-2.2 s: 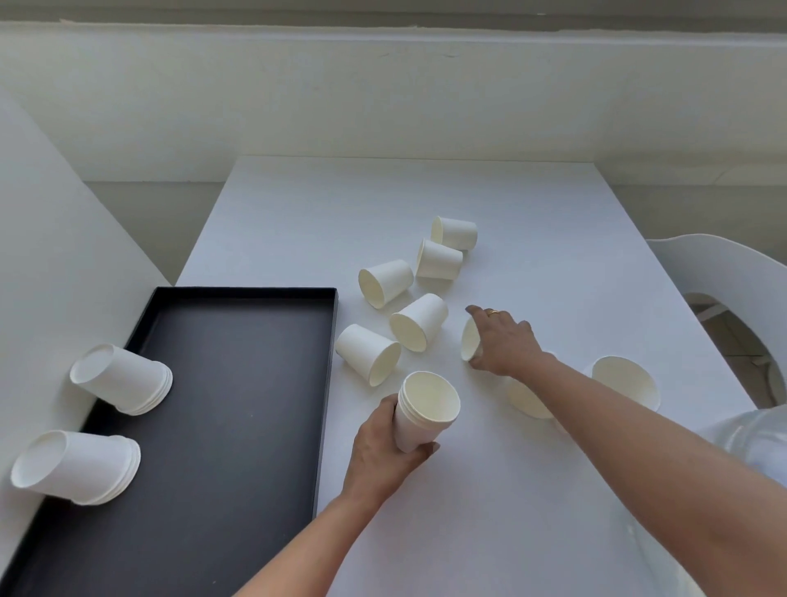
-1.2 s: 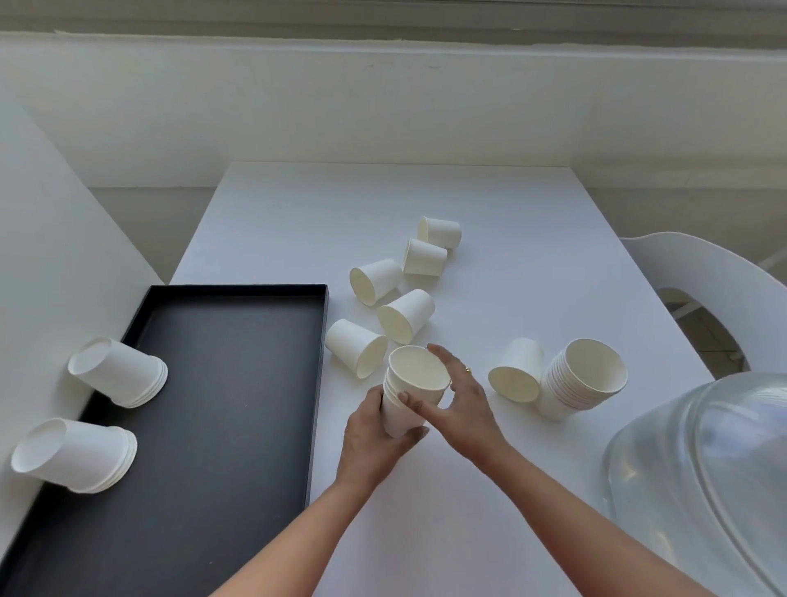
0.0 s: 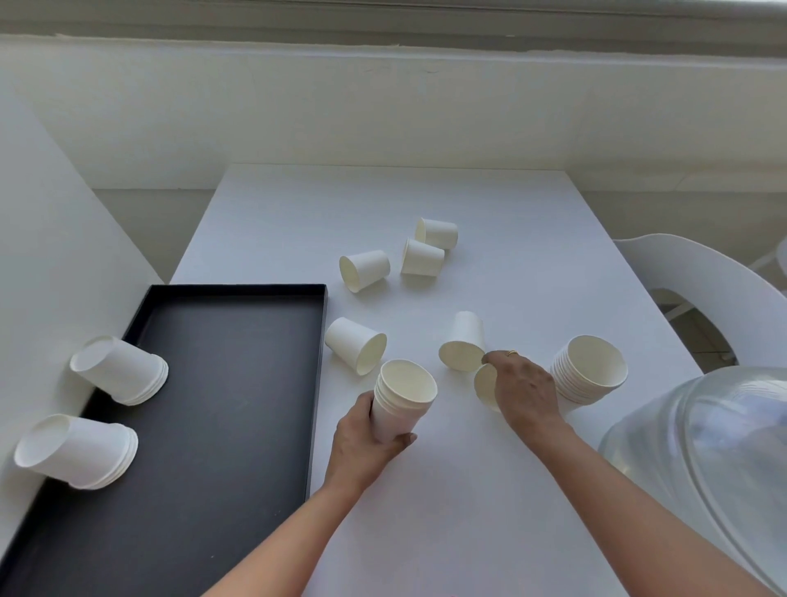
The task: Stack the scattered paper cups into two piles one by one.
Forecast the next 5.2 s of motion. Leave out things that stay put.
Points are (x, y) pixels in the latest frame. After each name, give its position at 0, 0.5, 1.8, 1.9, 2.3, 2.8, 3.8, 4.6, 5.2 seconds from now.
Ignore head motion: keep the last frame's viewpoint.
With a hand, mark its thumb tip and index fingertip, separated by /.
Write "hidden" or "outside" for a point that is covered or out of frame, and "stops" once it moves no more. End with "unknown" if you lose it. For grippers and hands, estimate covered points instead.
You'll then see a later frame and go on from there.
stack of white paper cups: (401, 400) (409, 406) (408, 406) (408, 406) (407, 405) (403, 411) (419, 401) (433, 381) (429, 363)
white paper cup: (492, 385) (460, 358) hidden hidden hidden hidden hidden hidden hidden
white paper cup: (462, 342) (462, 342) (461, 345) (462, 347) (460, 355) (435, 368) hidden hidden hidden
white paper cup: (357, 345) (357, 345) (357, 345) (357, 345) (357, 345) (357, 345) (357, 345) (369, 361) (397, 377)
left hand: (414, 433)/(388, 401) (416, 439)/(393, 397) (415, 443)/(392, 402) (415, 443)/(392, 402) (413, 443)/(390, 401) (411, 441)/(388, 400) (408, 442)/(413, 368) (354, 372)/(369, 333) (408, 399)/(397, 350)
right hand: (509, 368)/(486, 353) (477, 338)/(461, 324) (477, 357)/(451, 328) (482, 355)/(454, 332) (496, 335)/(469, 312) (449, 333)/(429, 318) (408, 400)/(425, 349) (425, 374)/(448, 336) (417, 358)/(448, 319)

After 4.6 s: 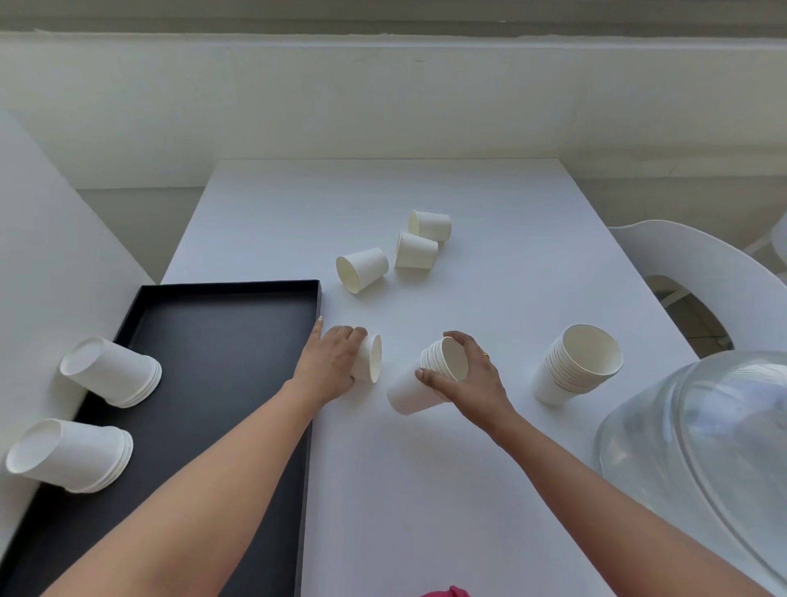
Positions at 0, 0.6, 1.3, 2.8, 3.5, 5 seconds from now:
stack of white paper cups: (428, 375) (424, 357) (416, 361) (439, 335) (429, 330) (387, 312)
white paper cup: (364, 357) (392, 373) hidden hidden hidden hidden
white paper cup: (362, 270) (362, 270) (362, 270) (363, 259) (384, 252) (362, 299)
left hand: (349, 369)/(363, 328) (404, 394)/(392, 345) (416, 398)/(400, 348) (362, 264)/(349, 267) (358, 255)/(361, 257) (396, 319)/(379, 303)
right hand: (419, 369)/(443, 330) (411, 353)/(442, 313) (393, 376)/(431, 316) (422, 361)/(450, 311) (417, 352)/(442, 304) (401, 336)/(400, 281)

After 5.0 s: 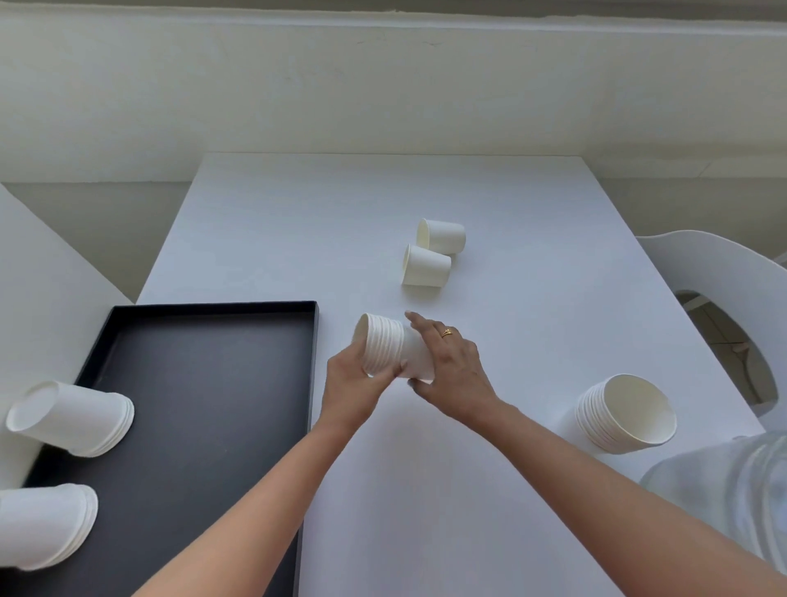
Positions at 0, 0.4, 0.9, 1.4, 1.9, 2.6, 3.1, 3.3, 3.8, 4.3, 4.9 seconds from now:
stack of white paper cups: (393, 347) (343, 308) (330, 295) (341, 295) (343, 294) (342, 295) (343, 296) (346, 296) (352, 308) (366, 351) (388, 387)
white paper cup: (427, 267) (423, 266) (417, 286) (399, 290) (364, 292) hidden hidden hidden hidden hidden hidden
white paper cup: (441, 236) (441, 236) (441, 236) (441, 236) (441, 236) (431, 238) (434, 256) (435, 270) (412, 308) (413, 355) (418, 415)
left hand: (404, 358)/(384, 336) (347, 306)/(333, 301) (332, 291)/(321, 287) (346, 291)/(330, 287) (364, 295)/(342, 286) (348, 295)/(329, 287) (350, 296)/(331, 290) (352, 297)/(332, 290) (358, 311)/(333, 297) (378, 363)/(352, 337) (409, 417)/(381, 365)
right hand: (409, 374)/(409, 310) (439, 312)/(430, 259) (430, 301)/(427, 249) (400, 309)/(397, 266) (366, 308)/(357, 265) (435, 273)/(438, 213) (447, 283)/(440, 228) (447, 285)/(435, 243) (412, 327)/(405, 286) (403, 375)/(402, 328) (396, 425)/(407, 366)

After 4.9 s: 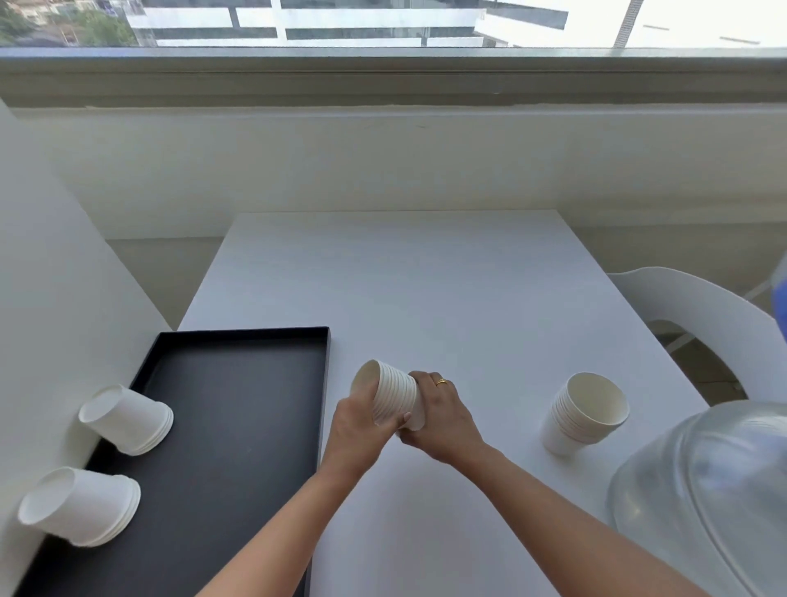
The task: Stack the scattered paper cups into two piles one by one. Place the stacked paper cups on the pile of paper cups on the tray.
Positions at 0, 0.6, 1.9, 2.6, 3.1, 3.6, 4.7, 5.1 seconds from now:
stack of white paper cups: (391, 394) (419, 410) (414, 415) stops
left hand: (409, 410)/(385, 369) (413, 440)/(433, 421) (462, 472)/(463, 418) outside/(602, 577) outside outside outside outside
right hand: (398, 423)/(407, 374) (411, 449)/(430, 406) (451, 478)/(467, 430) outside outside outside outside outside

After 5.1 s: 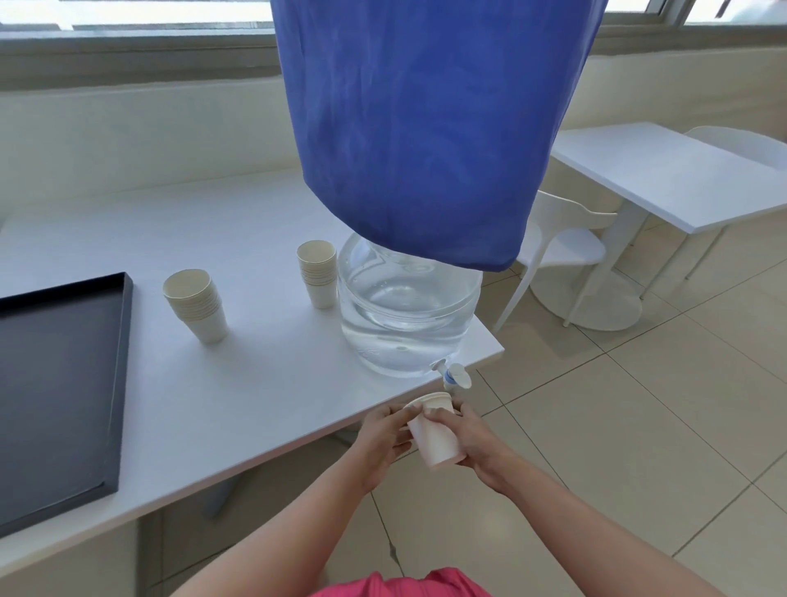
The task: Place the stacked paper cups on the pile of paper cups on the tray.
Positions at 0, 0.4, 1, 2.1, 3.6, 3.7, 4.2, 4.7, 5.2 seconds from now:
stack of white paper cups: (197, 305) (197, 305) (197, 305) (202, 314) (204, 303) (205, 303) (203, 306) (178, 297) (181, 303)
white paper cup: (434, 430) (379, 424) (281, 357) (176, 258) (187, 286) (188, 286) hidden hidden hidden
left hand: (423, 407)/(416, 415) (380, 407)/(366, 390) (264, 345)/(251, 336) (195, 297)/(159, 274) (201, 296)/(171, 271) (203, 296)/(172, 272) (209, 303)/(180, 282) (188, 298)/(144, 265) (184, 301)/(144, 268)
right hand: (422, 409)/(434, 402) (363, 420)/(387, 385) (259, 363)/(286, 318) (153, 268)/(186, 222) (162, 291)/(200, 261) (162, 291)/(200, 262) (161, 292)/(195, 264) (187, 262)/(179, 294) (163, 256)/(147, 301)

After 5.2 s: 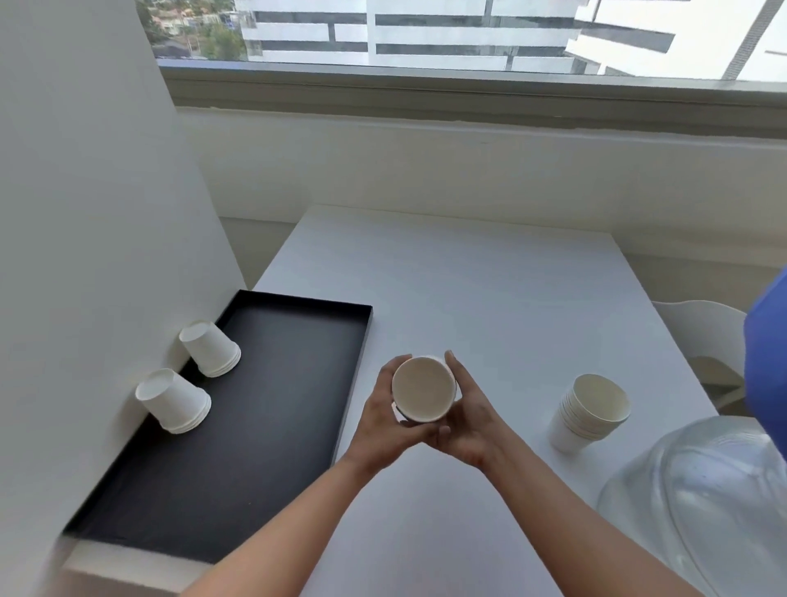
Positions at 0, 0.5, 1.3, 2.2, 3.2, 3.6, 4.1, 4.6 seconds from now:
stack of white paper cups: (424, 391) (388, 402) (310, 378) (303, 371) (279, 366) (254, 386) (266, 405) (268, 406)
short pile of white paper cups: (173, 401) (173, 401) (166, 401) (185, 392) (260, 430) (255, 443) hidden hidden
left hand: (450, 430)/(418, 360) (392, 406)/(380, 375) (185, 412)/(136, 408) (204, 381)/(167, 381) (281, 429)/(256, 399) (281, 446)/(256, 396) stops
right hand: (439, 352)/(402, 388) (388, 379)/(364, 394) (296, 365)/(299, 377) (287, 363)/(293, 368) (240, 401)/(291, 356) (219, 431)/(265, 370) (236, 445)/(272, 387) (241, 446)/(273, 386)

